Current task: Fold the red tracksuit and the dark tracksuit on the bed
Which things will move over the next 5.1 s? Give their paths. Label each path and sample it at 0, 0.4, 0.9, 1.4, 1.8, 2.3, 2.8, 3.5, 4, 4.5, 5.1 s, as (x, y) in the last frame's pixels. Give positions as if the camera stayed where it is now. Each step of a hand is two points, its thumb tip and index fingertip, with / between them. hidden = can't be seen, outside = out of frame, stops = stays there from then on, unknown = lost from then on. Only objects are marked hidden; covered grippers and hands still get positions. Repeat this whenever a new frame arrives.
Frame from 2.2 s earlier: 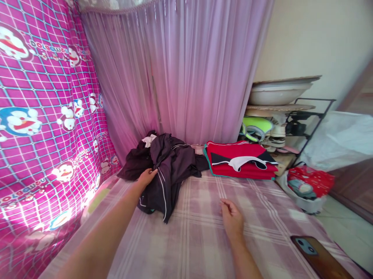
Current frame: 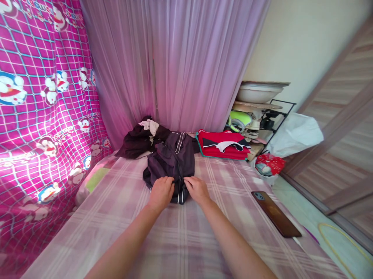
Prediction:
dark track jacket with mint panels: (172, 164) (169, 166) (164, 169) (158, 174) (160, 172) (165, 175) (165, 177) (165, 173) (167, 170) stops
left hand: (172, 183)/(174, 182) (171, 188)/(172, 186) (172, 192)/(171, 193) (154, 195)/(156, 196) (160, 162)/(157, 158) (172, 163)/(172, 162) (173, 166)/(175, 166) (156, 153)/(157, 157) (159, 157)/(159, 163) (155, 189)/(154, 171) (155, 179)/(151, 166)
right hand: (186, 181)/(182, 180) (177, 186)/(174, 182) (173, 174)/(172, 177) (167, 138)/(166, 140) (171, 145)/(169, 147) (179, 157)/(176, 158) (175, 162)/(172, 163) (176, 167)/(178, 171) (180, 172)/(178, 157) (181, 169)/(179, 168) (166, 190)/(152, 183)

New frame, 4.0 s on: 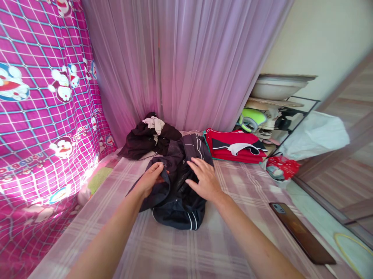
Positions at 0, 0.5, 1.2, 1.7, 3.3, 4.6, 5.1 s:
dark track jacket with mint panels: (177, 184) (179, 180) (182, 179) (180, 182) (227, 183) (207, 187) (195, 191)
left hand: (165, 163)/(165, 168) (161, 200)/(159, 177) (161, 190)/(156, 172) unknown
right hand: (188, 179)/(187, 162) (190, 176)/(188, 174) (172, 201)/(157, 192) (196, 193)/(186, 192) (259, 175)/(272, 168) (246, 199)/(240, 189) (229, 200)/(223, 198)

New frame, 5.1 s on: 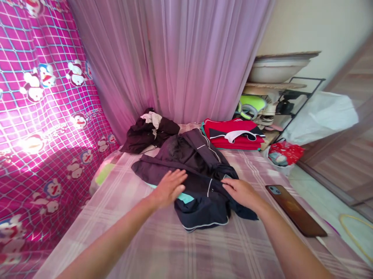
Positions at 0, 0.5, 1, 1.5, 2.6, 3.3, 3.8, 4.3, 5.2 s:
dark track jacket with mint panels: (192, 178) (194, 178) (191, 178) (198, 179) (207, 185) (204, 191) (200, 186) (197, 186) (200, 183)
left hand: (178, 184)/(182, 175) (149, 165)/(148, 156) (158, 157)/(160, 157) (173, 145)/(179, 145) (174, 169)/(175, 171) (182, 157)/(182, 151) (183, 136)/(184, 136) unknown
right hand: (224, 185)/(219, 184) (229, 187)/(225, 187) (213, 169)/(216, 157) (238, 181)/(228, 181) (229, 113)/(221, 110) (228, 182)/(219, 183) (225, 173)/(216, 168) (216, 176)/(208, 173) (167, 164)/(166, 163)

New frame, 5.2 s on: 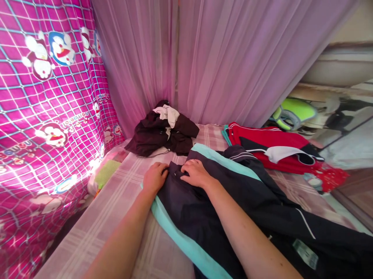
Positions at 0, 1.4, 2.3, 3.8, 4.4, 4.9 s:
dark track jacket with mint panels: (227, 213) (239, 207) (240, 210) (240, 207) (242, 209) (241, 210)
left hand: (166, 170)/(168, 166) (188, 168)/(186, 171) (191, 178)/(188, 180) (189, 169)/(188, 171) (193, 174)/(189, 178) (191, 181)/(190, 186)
right hand: (182, 177)/(181, 175) (199, 165)/(199, 167) (191, 173)/(188, 173) (194, 170)/(192, 169) (194, 174)/(193, 174) (192, 174)/(190, 176)

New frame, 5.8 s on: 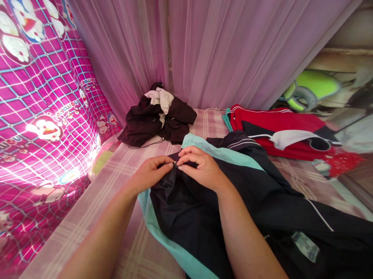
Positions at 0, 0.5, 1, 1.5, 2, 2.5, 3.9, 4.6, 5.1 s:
dark track jacket with mint panels: (233, 205) (234, 206) (233, 206) (233, 205) (233, 204) (233, 205) (214, 228) (200, 205) (207, 215)
left hand: (177, 167)/(176, 170) (177, 165)/(171, 176) (175, 163)/(172, 172) (174, 168)/(173, 172) (170, 167)/(172, 174) (174, 167)/(172, 176) (133, 138)/(139, 140) unknown
right hand: (179, 165)/(175, 167) (173, 171)/(168, 176) (176, 169)/(172, 173) (176, 166)/(175, 170) (174, 163)/(174, 169) (176, 162)/(173, 162) (204, 179)/(211, 192) (334, 234)/(340, 248) (358, 234)/(354, 254)

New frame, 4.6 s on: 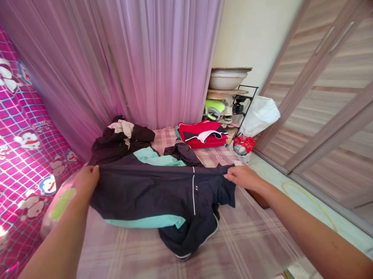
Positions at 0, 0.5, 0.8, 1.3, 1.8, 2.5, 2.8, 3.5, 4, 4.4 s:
dark track jacket with mint panels: (166, 192) (169, 194) (167, 194) (170, 193) (163, 176) (158, 176) (154, 178) (155, 171) stops
right hand: (224, 174)/(229, 180) (227, 169)/(233, 180) (201, 146)/(201, 144) (186, 145)/(186, 147) (202, 106)/(200, 106) (200, 174)/(206, 180) (197, 197)/(204, 204) (177, 196)/(175, 198) (195, 174)/(187, 164) (175, 182)/(173, 184)

